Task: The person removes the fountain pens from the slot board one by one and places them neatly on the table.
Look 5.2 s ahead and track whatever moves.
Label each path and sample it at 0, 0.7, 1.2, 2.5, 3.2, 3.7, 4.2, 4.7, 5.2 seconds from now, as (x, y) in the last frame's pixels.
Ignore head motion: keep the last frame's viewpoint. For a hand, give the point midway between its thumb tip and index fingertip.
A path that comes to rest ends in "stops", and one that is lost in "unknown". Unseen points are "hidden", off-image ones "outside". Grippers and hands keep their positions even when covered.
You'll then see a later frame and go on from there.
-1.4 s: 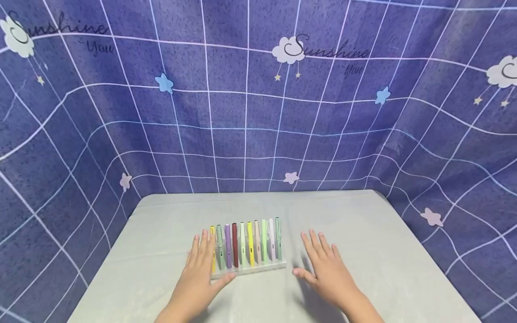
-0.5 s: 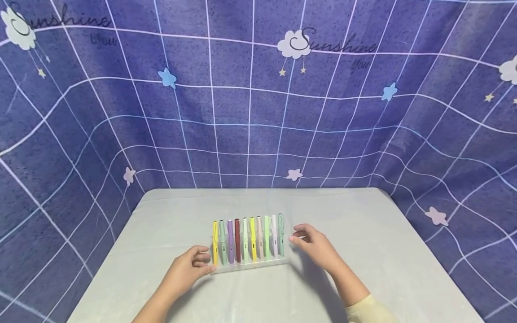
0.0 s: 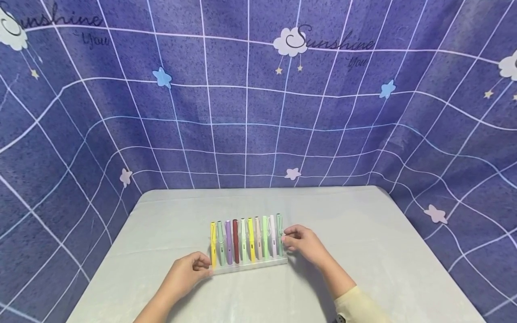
teal green fountain pen: (280, 234) (279, 235) (286, 227) (291, 256) stops
right hand: (277, 235) (274, 239) (281, 228) (288, 256) (288, 258) (288, 249) (269, 238) (266, 241) (268, 237)

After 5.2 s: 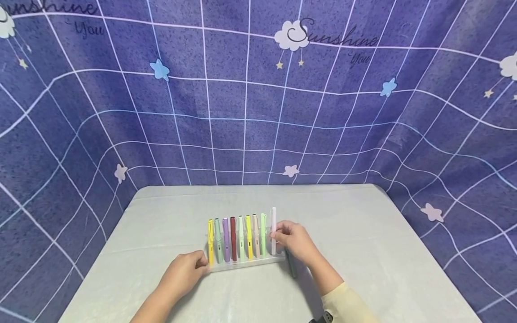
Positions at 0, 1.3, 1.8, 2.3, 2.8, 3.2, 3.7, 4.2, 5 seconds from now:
pale lavender fountain pen: (274, 231) (297, 252) (296, 253) (297, 253) (300, 260) stops
lime green fountain pen: (263, 234) (263, 234) (263, 234) (263, 234) (263, 234) (263, 234) (263, 234) (264, 235) (275, 234)
right hand: (267, 235) (291, 253) (290, 253) (291, 254) (291, 250) (278, 238) (261, 238) (257, 242) (267, 240)

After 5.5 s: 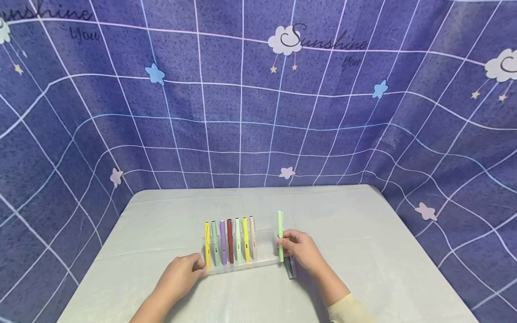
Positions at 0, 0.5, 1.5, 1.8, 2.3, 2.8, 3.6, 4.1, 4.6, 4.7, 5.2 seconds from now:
lime green fountain pen: (280, 236) (295, 238) (301, 253) (300, 254) (297, 249) stops
pale pink fountain pen: (253, 238) (253, 238) (253, 238) (253, 238) (253, 238) (253, 238) (253, 238) (253, 236) (258, 234) (261, 235) (270, 237)
right hand: (273, 240) (287, 241) (293, 259) (293, 258) (293, 253) (270, 239) (247, 244) (247, 245) (251, 239) (253, 240) (263, 241)

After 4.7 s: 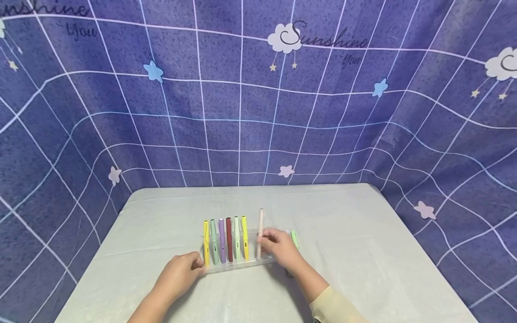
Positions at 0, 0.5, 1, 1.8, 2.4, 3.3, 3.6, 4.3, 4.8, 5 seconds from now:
pale pink fountain pen: (260, 234) (269, 236) (276, 238) (303, 243) (307, 254) (304, 248) stops
right hand: (252, 239) (262, 240) (269, 241) (296, 246) (300, 257) (298, 246) (282, 238) (247, 239) (239, 244) (239, 245)

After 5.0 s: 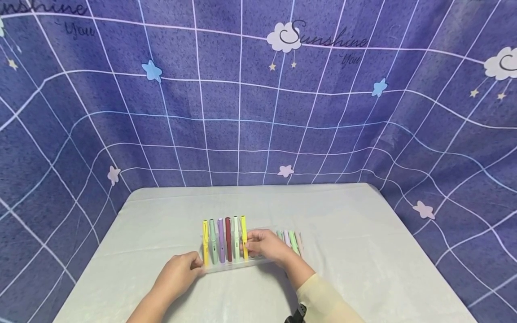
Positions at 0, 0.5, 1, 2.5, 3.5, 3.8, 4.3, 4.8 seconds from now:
yellow fountain pen: (245, 237) (245, 237) (246, 237) (264, 240) (284, 236) (292, 239) (306, 245) (308, 253)
right hand: (239, 245) (239, 243) (239, 244) (257, 244) (277, 239) (286, 242) (299, 247) (303, 254)

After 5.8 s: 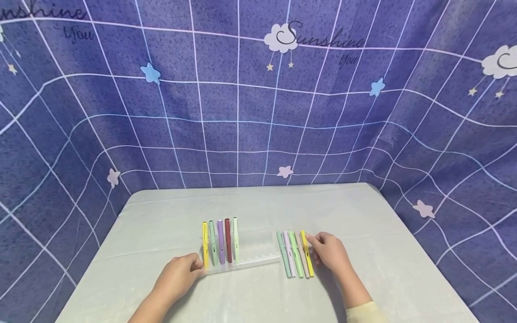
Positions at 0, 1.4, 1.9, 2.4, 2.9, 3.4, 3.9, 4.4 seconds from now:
pale mint-white fountain pen: (236, 239) (236, 239) (236, 240) (237, 240) (239, 237) (238, 241) (242, 242) (252, 241)
right hand: (305, 242) (231, 244) (230, 248) (231, 250) (233, 244) (232, 248) (235, 249) (245, 248)

